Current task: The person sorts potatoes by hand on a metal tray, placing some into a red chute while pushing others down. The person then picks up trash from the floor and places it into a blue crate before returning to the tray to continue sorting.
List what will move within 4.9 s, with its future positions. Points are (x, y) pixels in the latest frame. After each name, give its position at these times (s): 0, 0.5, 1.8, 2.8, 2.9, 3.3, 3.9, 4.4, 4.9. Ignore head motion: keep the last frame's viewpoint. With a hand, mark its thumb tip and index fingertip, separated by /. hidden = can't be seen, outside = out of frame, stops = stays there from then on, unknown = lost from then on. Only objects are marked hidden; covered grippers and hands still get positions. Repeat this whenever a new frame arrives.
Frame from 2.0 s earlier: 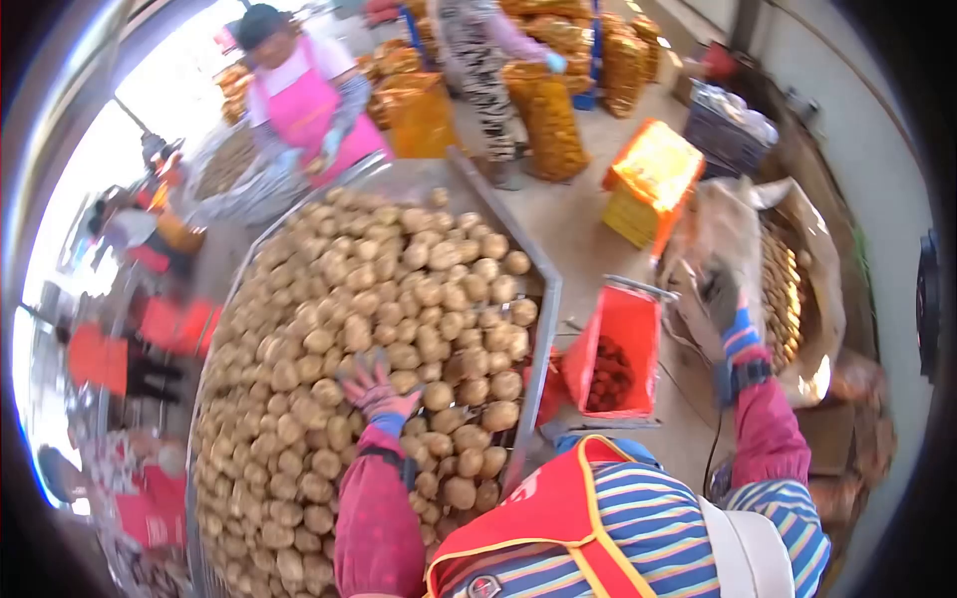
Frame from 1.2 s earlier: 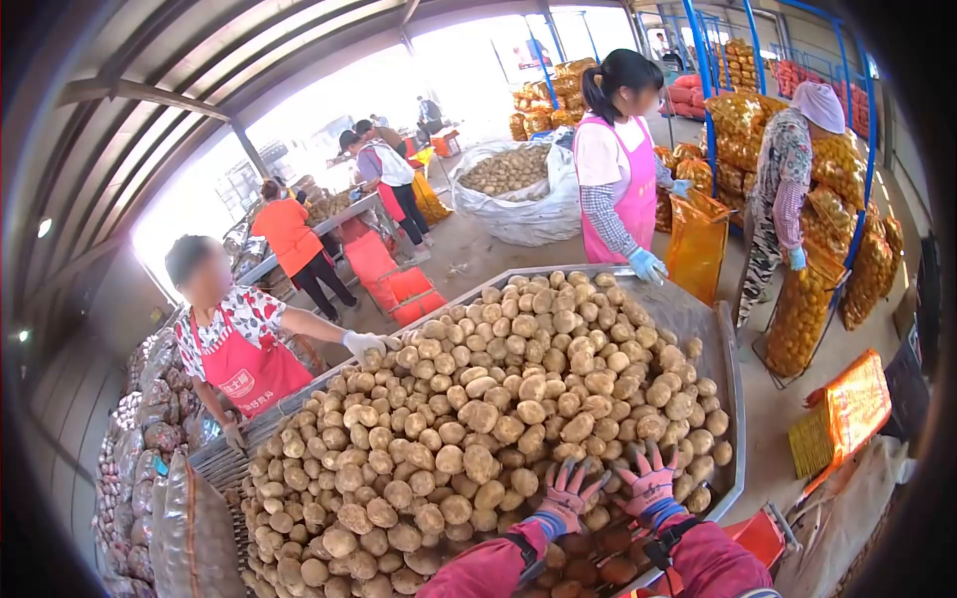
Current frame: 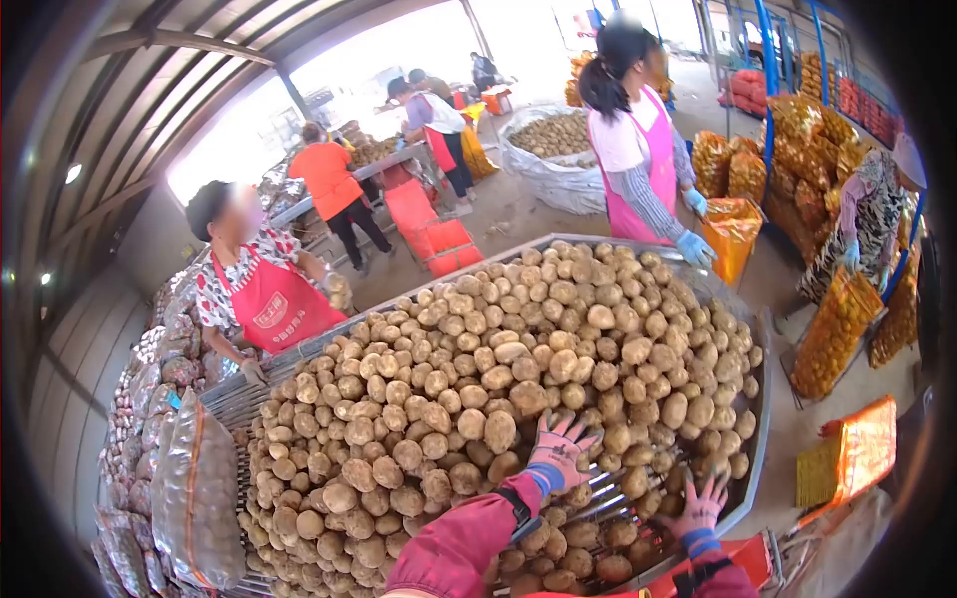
left hand: (587, 474)/(588, 430) (551, 568)/(564, 520) (528, 595)/(523, 549) outside/(515, 572) outside/(473, 584) outside/(407, 574) outside/(378, 582) outside/(502, 558) (533, 583)/(539, 533)
right hand: (655, 520)/(688, 477) (650, 496)/(674, 460) (598, 567)/(591, 543) outside/(545, 573) (562, 597)/(549, 570) (492, 544)/(485, 523) (395, 576)/(374, 550) (541, 533)/(524, 506) (619, 550)/(648, 511)

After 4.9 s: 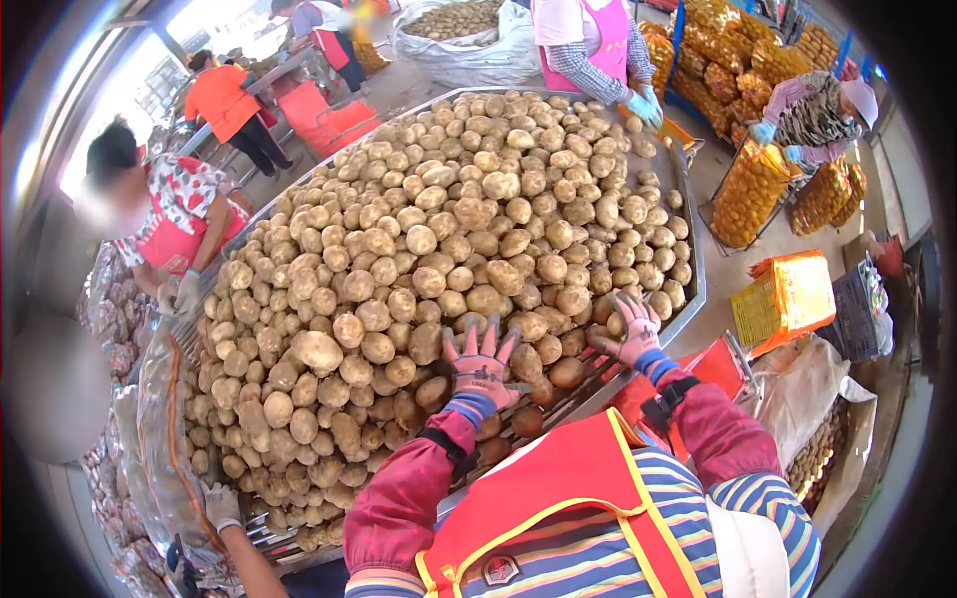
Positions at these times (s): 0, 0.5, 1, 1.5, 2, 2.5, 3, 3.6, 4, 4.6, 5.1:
pale oval potato: hidden hidden hidden (533, 244) (651, 238) (672, 299) (654, 287) (671, 274) (684, 264) hidden hidden
left hand: (525, 393)/(514, 332) (534, 396)/(540, 342) (536, 390)/(543, 340) (535, 385)/(546, 339) (536, 394)/(543, 343) (541, 390)/(544, 341) (539, 389)/(544, 339) (531, 399)/(532, 350) (537, 394)/(539, 342) (523, 395)/(527, 341) (535, 391)/(536, 343)
right hand: (596, 343)/(612, 297) (573, 294)/(564, 256) (534, 258)/(537, 238) (535, 252)/(528, 239) (673, 236)/(661, 219) (678, 283)/(662, 290) (658, 275)/(657, 271) (641, 239)/(645, 215) (677, 279)/(687, 254) (738, 411)/(731, 418) (761, 366)/(758, 367)

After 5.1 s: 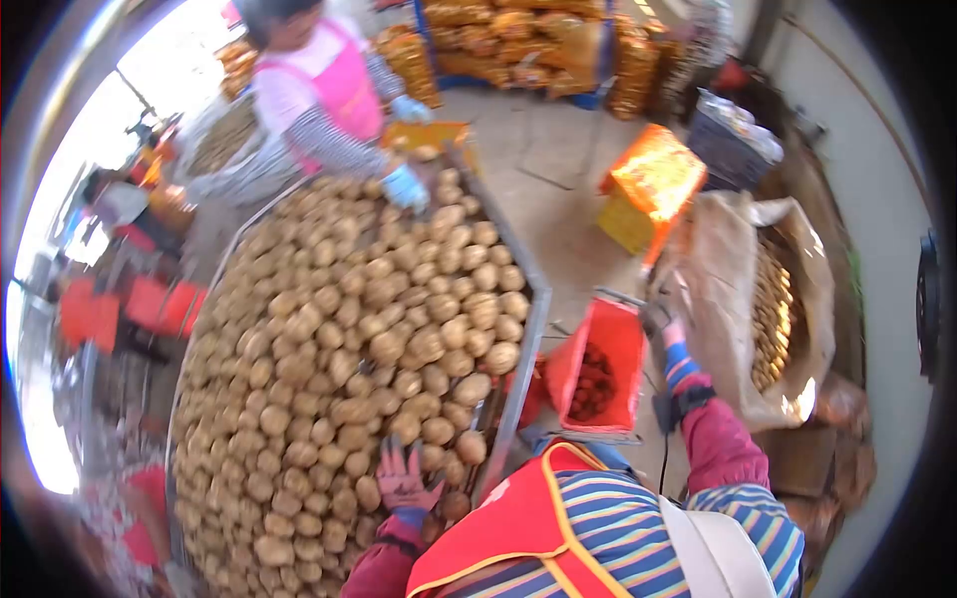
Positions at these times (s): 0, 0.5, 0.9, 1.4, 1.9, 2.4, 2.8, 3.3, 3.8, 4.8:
left hand: (443, 481)/(414, 444) (439, 464)/(422, 421) (439, 409)/(425, 367) (398, 315)/(397, 279) (516, 406)/(527, 370) (446, 392)/(447, 344) (428, 419)/(414, 372) (425, 398)/(412, 362) (429, 491)/(394, 451) (444, 521)/(409, 487)
right hand: (646, 307)/(645, 308) (479, 383)/(463, 335) (462, 337)/(442, 295) (433, 264)/(417, 233) (493, 309)/(494, 264) (434, 260)/(434, 232) (473, 364)/(473, 314) (421, 312)/(425, 271) (478, 415)/(458, 375) (357, 449)/(340, 430)

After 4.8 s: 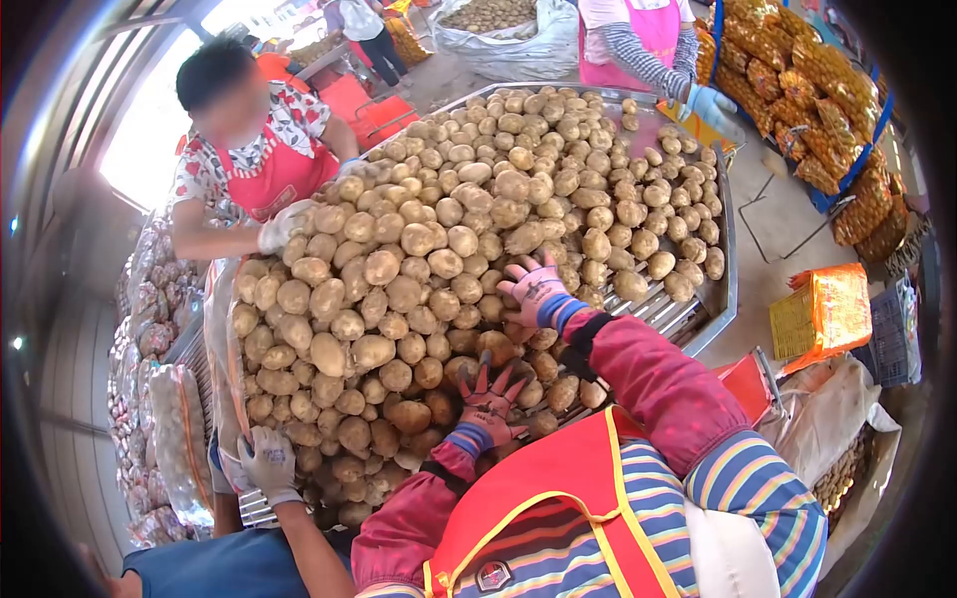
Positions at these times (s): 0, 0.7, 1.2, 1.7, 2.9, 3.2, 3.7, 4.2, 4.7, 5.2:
left hand: (524, 431)/(521, 381) (521, 439)/(500, 388) (504, 455)/(507, 432) (555, 401)/(563, 353) (628, 253)/(654, 226) (552, 197)/(532, 166) (610, 334)/(618, 305) (579, 416)/(599, 384) (581, 422)/(595, 391) (549, 417)/(557, 374)
right hand: (510, 316)/(507, 291) (608, 358)/(601, 324) (575, 406)/(557, 376) (583, 399)/(574, 363) (626, 289)/(637, 255) (629, 274)/(641, 252) (647, 326)/(661, 295) (618, 378)/(624, 335) (626, 368)/(636, 335) (517, 279)/(510, 246)

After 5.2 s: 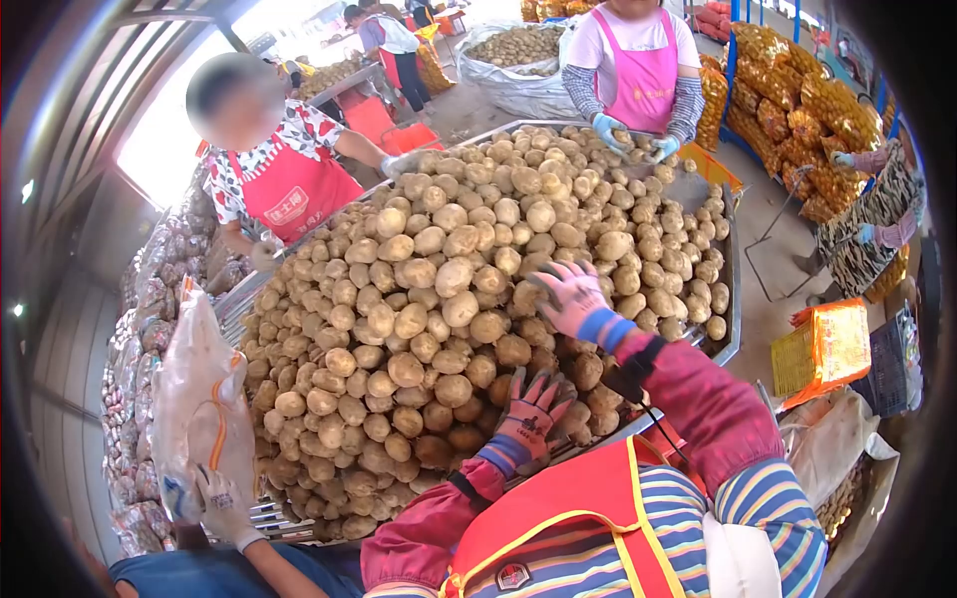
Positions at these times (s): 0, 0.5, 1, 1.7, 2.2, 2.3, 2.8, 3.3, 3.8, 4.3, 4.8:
small pale yellow potato: hidden hidden hidden (538, 347) (540, 373) (540, 379) (512, 387) (509, 370) (506, 343) (632, 381) (649, 407)
small tan potato: hidden hidden hidden hidden hidden hidden hidden (561, 177) (525, 305) (621, 350) (640, 377)
long brown potato: hidden hidden (620, 336) (635, 323) (673, 324) (675, 317) hidden hidden hidden hidden hidden
left hand: (560, 439)/(569, 399) (553, 429)/(562, 383) (422, 255)/(408, 229) (518, 328)/(550, 336) (523, 363)/(547, 367) (523, 370)/(549, 373) (497, 373)/(535, 379) (497, 367)/(530, 360) (500, 355)/(511, 324) (470, 362)/(448, 321) (355, 331)/(333, 302)
right hand: (539, 306)/(534, 275) (536, 293)/(532, 253) (630, 333)/(627, 322) (668, 321)/(642, 307) (684, 346)/(693, 328) (683, 341)/(692, 325) (596, 228)/(600, 203) (560, 188)/(563, 164) (535, 310)/(526, 294) (632, 358)/(613, 359) (660, 364)/(635, 374)

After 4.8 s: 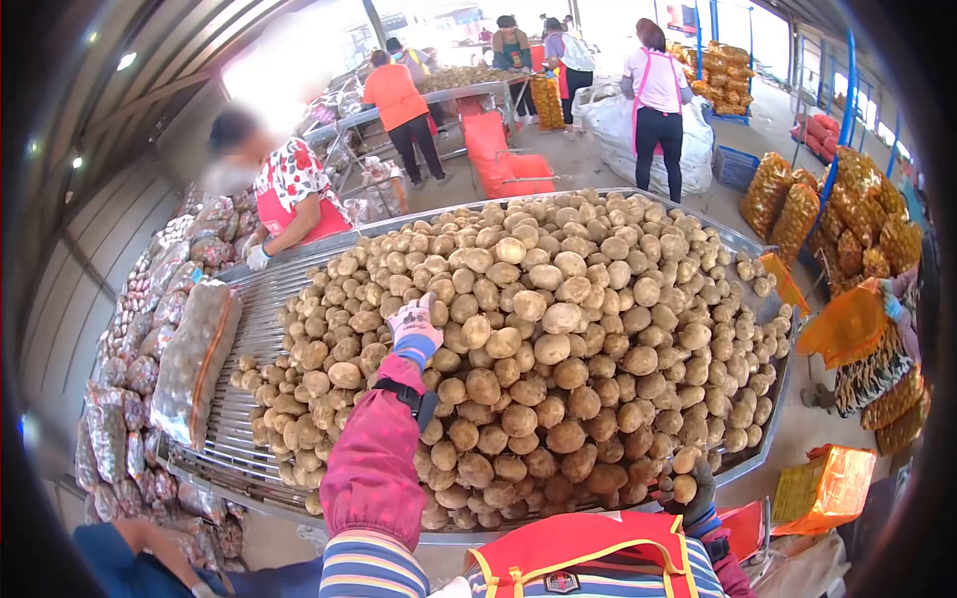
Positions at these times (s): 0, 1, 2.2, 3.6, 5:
small pale yellow potato: (683, 489) (707, 495) (716, 495) (725, 576) hidden
small tan potato: (685, 460) (722, 472) (730, 470) (744, 567) hidden
left hand: (441, 331)/(429, 296) (556, 359)/(556, 297) unknown
right hand: (706, 453)/(682, 456) (733, 471)/(715, 463) (720, 490)/(723, 457) (726, 562)/(745, 561) (691, 430)/(703, 392)

